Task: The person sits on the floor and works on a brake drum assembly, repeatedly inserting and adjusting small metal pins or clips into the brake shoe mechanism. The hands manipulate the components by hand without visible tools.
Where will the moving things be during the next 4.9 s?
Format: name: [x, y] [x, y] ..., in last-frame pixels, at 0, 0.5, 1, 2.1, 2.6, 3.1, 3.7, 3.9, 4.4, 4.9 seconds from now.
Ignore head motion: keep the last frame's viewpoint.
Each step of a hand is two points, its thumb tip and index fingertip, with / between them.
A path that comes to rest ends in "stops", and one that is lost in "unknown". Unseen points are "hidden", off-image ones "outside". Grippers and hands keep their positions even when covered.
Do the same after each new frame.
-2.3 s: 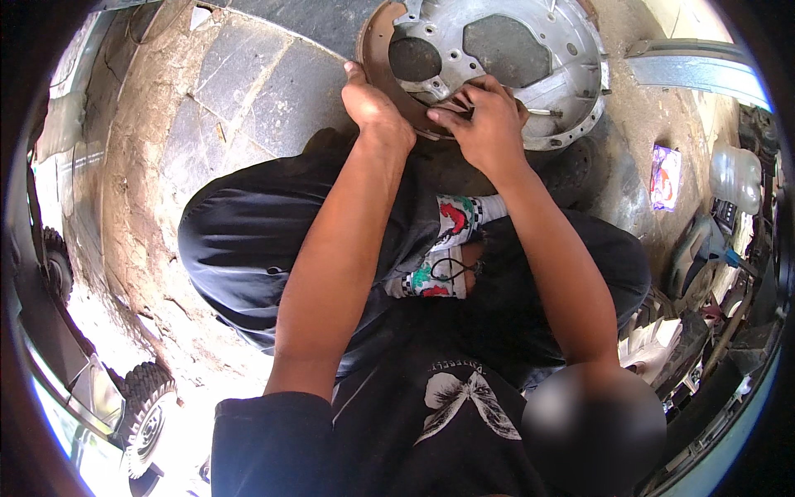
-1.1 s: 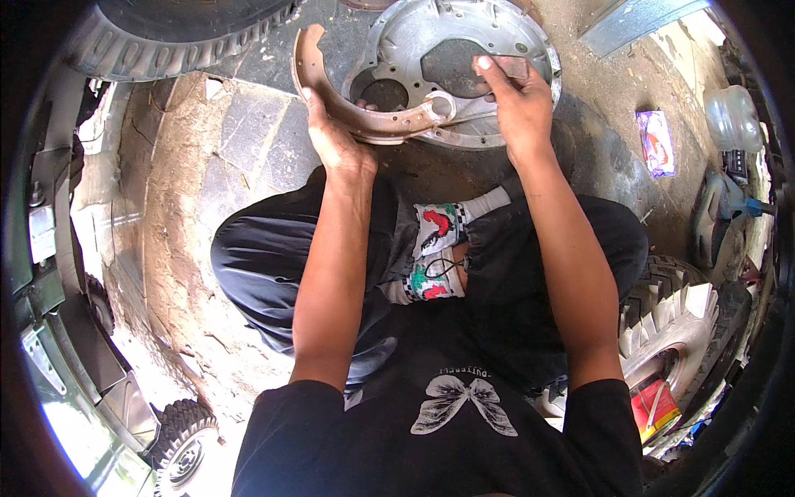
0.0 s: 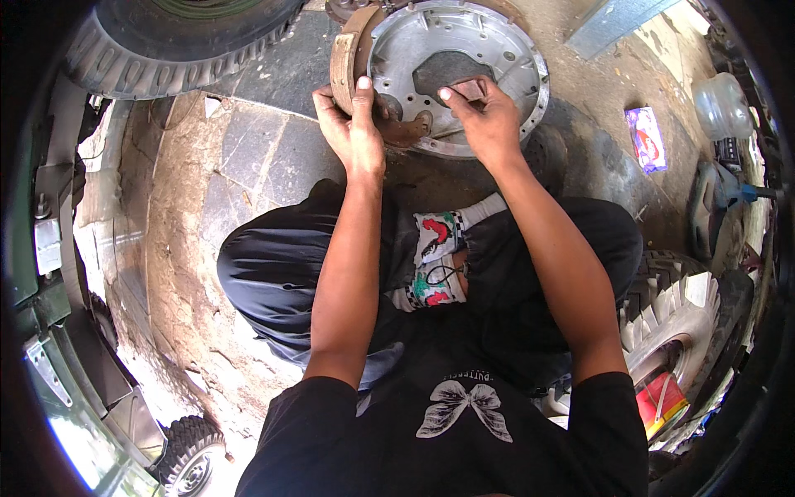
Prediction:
rusty curved brake shoe: [354, 93] [354, 133] [361, 154] [367, 148] [371, 145] stops
small folded piece of brown sandpaper: [466, 91] [465, 88] [461, 91] [454, 103] [443, 117] [447, 131] [454, 141] [459, 147] [461, 140] [454, 138]
left hand: [363, 77]/[346, 89] [330, 103]/[345, 93] [330, 121]/[338, 95] [333, 136]/[354, 116] [333, 141]/[361, 126] [342, 149]/[361, 149] [342, 149]/[370, 150] [341, 149]/[369, 150] [341, 147]/[370, 149] [338, 145]/[362, 146]
right hand: [441, 92]/[456, 93] [445, 91]/[457, 90] [437, 95]/[452, 91] [436, 108]/[446, 103] [430, 127]/[441, 117] [435, 143]/[442, 131] [437, 149]/[456, 142] [442, 153]/[463, 142] [437, 144]/[461, 140] [435, 141]/[458, 134]

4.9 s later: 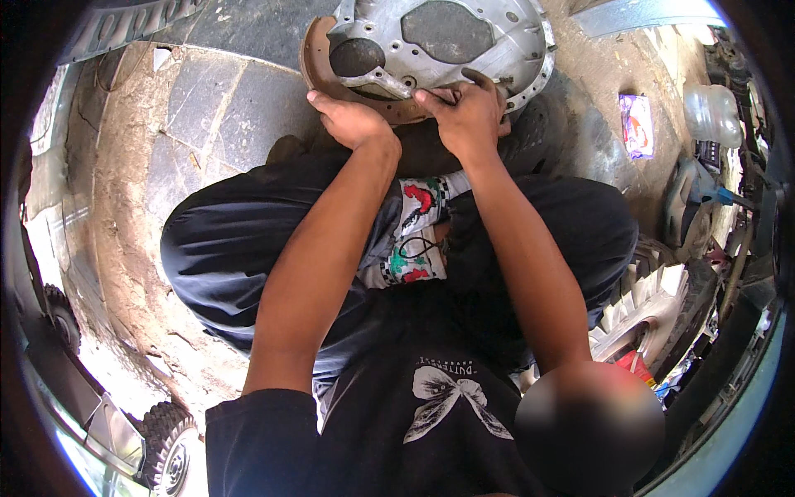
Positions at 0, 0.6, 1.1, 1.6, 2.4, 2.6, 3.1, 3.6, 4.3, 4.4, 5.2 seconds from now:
rusty curved brake shoe: [344, 96] [340, 97] [336, 98] [338, 97] [339, 100] [335, 98] [328, 96] [312, 112] [324, 83] [325, 80] [357, 80]
small folded piece of brown sandpaper: [440, 94] [493, 101] [465, 87] [445, 104] [437, 102] [428, 90] [426, 73] [475, 57] [454, 68] [444, 75] [443, 80]
left hand: [305, 95]/[329, 97] [299, 91]/[319, 86] [304, 92]/[327, 59] [300, 90]/[318, 81] [296, 94]/[316, 88] [298, 92]/[319, 85] [330, 78]/[335, 68] [319, 106]/[312, 73] [357, 86]/[321, 68] [368, 82]/[329, 66] [402, 89]/[369, 71]
right hand: [418, 96]/[444, 90] [471, 91]/[473, 93] [439, 90]/[448, 77] [425, 109]/[432, 96] [415, 107]/[427, 98] [410, 98]/[419, 88] [414, 79]/[422, 72] [467, 49]/[468, 45] [427, 74]/[436, 54] [420, 85]/[425, 62] [417, 85]/[420, 74]

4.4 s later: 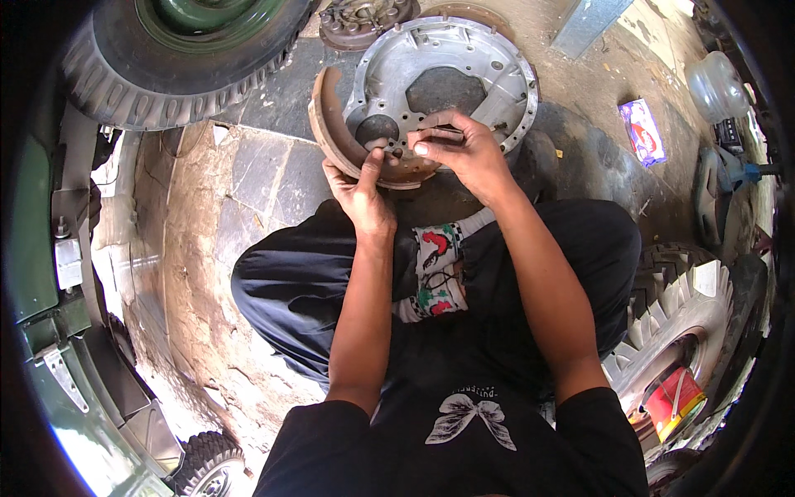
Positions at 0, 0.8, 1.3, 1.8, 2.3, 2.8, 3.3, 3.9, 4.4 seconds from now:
rusty curved brake shoe: [348, 155] [370, 152] [363, 157] [362, 160] [367, 154] [366, 154] [362, 158] [370, 154] [379, 155]
small folded piece of brown sandpaper: [436, 137] [437, 141] [427, 145] [433, 138] [420, 139] [422, 146] [419, 145] [425, 140] [427, 143]
left hand: [380, 153]/[350, 144] [405, 154]/[379, 144] [403, 154]/[376, 143] [391, 148]/[368, 140] [394, 148]/[372, 139] [395, 149]/[374, 144] [395, 149]/[370, 143] [402, 151]/[376, 140] [411, 155]/[387, 146]
right hand: [418, 149]/[420, 129] [418, 149]/[420, 139] [409, 156]/[407, 142] [423, 135]/[415, 125] [421, 139]/[418, 127] [418, 148]/[417, 135] [413, 156]/[410, 146] [414, 150]/[410, 137] [416, 154]/[414, 140]

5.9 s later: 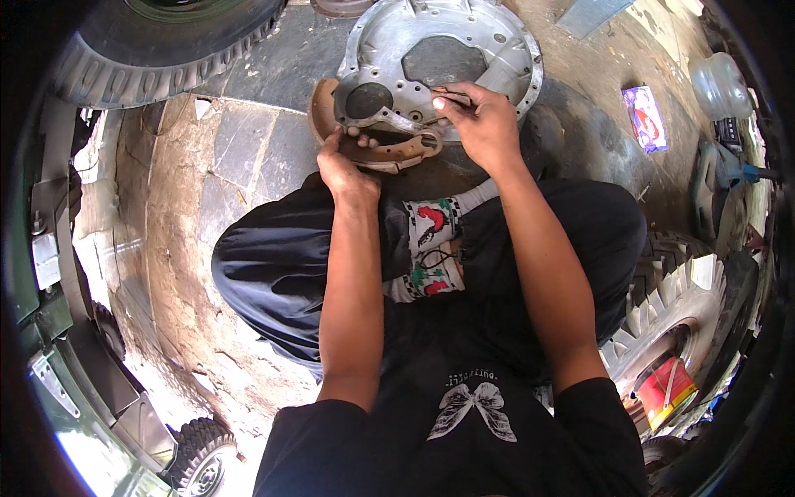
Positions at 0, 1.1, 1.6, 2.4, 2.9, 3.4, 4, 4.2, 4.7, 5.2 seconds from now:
rusty curved brake shoe: [359, 154] [367, 145] [365, 144] [370, 141] [372, 142] [371, 142] [367, 141] [362, 140] [351, 141] [349, 139]
small folded piece of brown sandpaper: [451, 98] [452, 115] [446, 127] [448, 133] [467, 127] [476, 127] [464, 123] [480, 108] [442, 105] [435, 122]
left hand: [336, 129]/[343, 125] [357, 126]/[356, 135] [400, 134]/[359, 131] [408, 139]/[359, 136] [408, 138]/[360, 136] [408, 140]/[360, 135] [403, 136]/[356, 131] [395, 136]/[365, 123] [378, 131]/[374, 120] [375, 129]/[376, 118]
right hand: [434, 103]/[436, 93] [434, 119]/[437, 106] [434, 132]/[437, 119] [439, 136]/[443, 122] [451, 130]/[453, 120] [456, 133]/[463, 122] [448, 127]/[462, 119] [459, 110]/[465, 101] [428, 112]/[431, 103] [422, 133]/[424, 121]

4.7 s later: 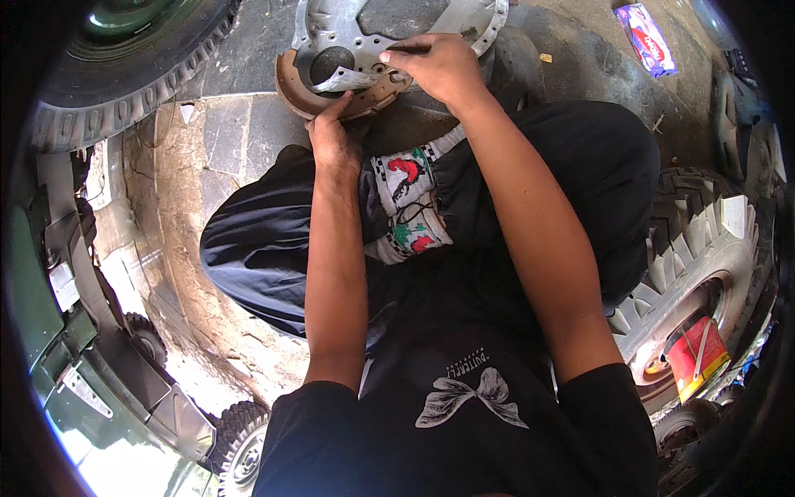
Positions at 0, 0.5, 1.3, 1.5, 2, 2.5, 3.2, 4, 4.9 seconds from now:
small folded piece of brown sandpaper: [406, 51] [404, 70] [404, 74] [398, 68] [403, 74] [405, 73] [409, 56] [407, 67] [416, 64]
left hand: [346, 91]/[345, 81] [344, 90]/[346, 79] [359, 95]/[344, 91] [361, 94]/[344, 89] [349, 96]/[345, 89] [350, 96]/[348, 90] [348, 93]/[346, 88] [376, 86]/[329, 99] [377, 87]/[328, 99]
right hand: [392, 60]/[395, 51] [391, 83]/[391, 71] [391, 82]/[397, 75] [388, 74]/[395, 67] [392, 76]/[401, 72] [393, 77]/[401, 71] [388, 58]/[397, 50] [391, 76]/[400, 67] [401, 75]/[411, 66]

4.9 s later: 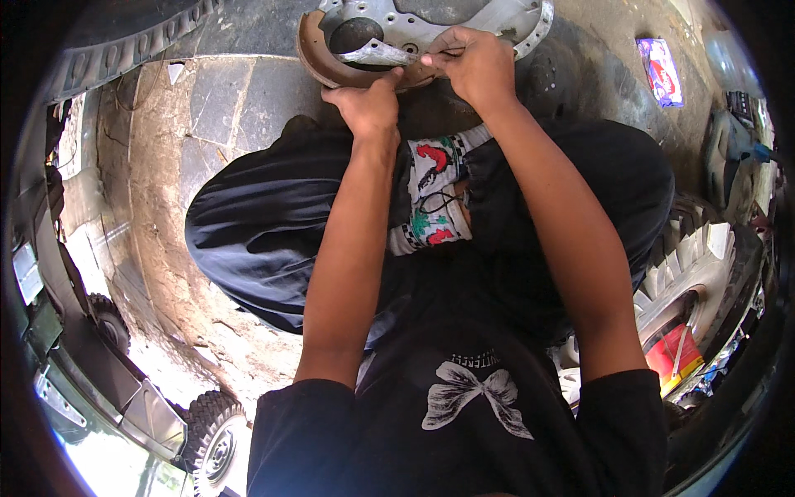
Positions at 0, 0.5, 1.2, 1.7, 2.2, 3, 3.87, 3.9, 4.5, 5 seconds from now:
small folded piece of brown sandpaper: [445, 53] [448, 63] [443, 57] [448, 69] [452, 62] [453, 55] [441, 53] [440, 53] [433, 69] [430, 60]
left hand: [398, 70]/[338, 75] [397, 71]/[336, 78] [400, 70]/[339, 76] [398, 69]/[337, 76] [398, 68]/[338, 76] [398, 66]/[339, 76] [331, 73]/[340, 72] stops
right hand: [428, 62]/[439, 55] [424, 65]/[438, 59] [421, 58]/[435, 50] [427, 69]/[438, 61] [431, 67]/[444, 61] [431, 61]/[449, 55] [418, 56]/[425, 45] [417, 58]/[424, 47] [414, 72]/[418, 64] [413, 69]/[419, 62]

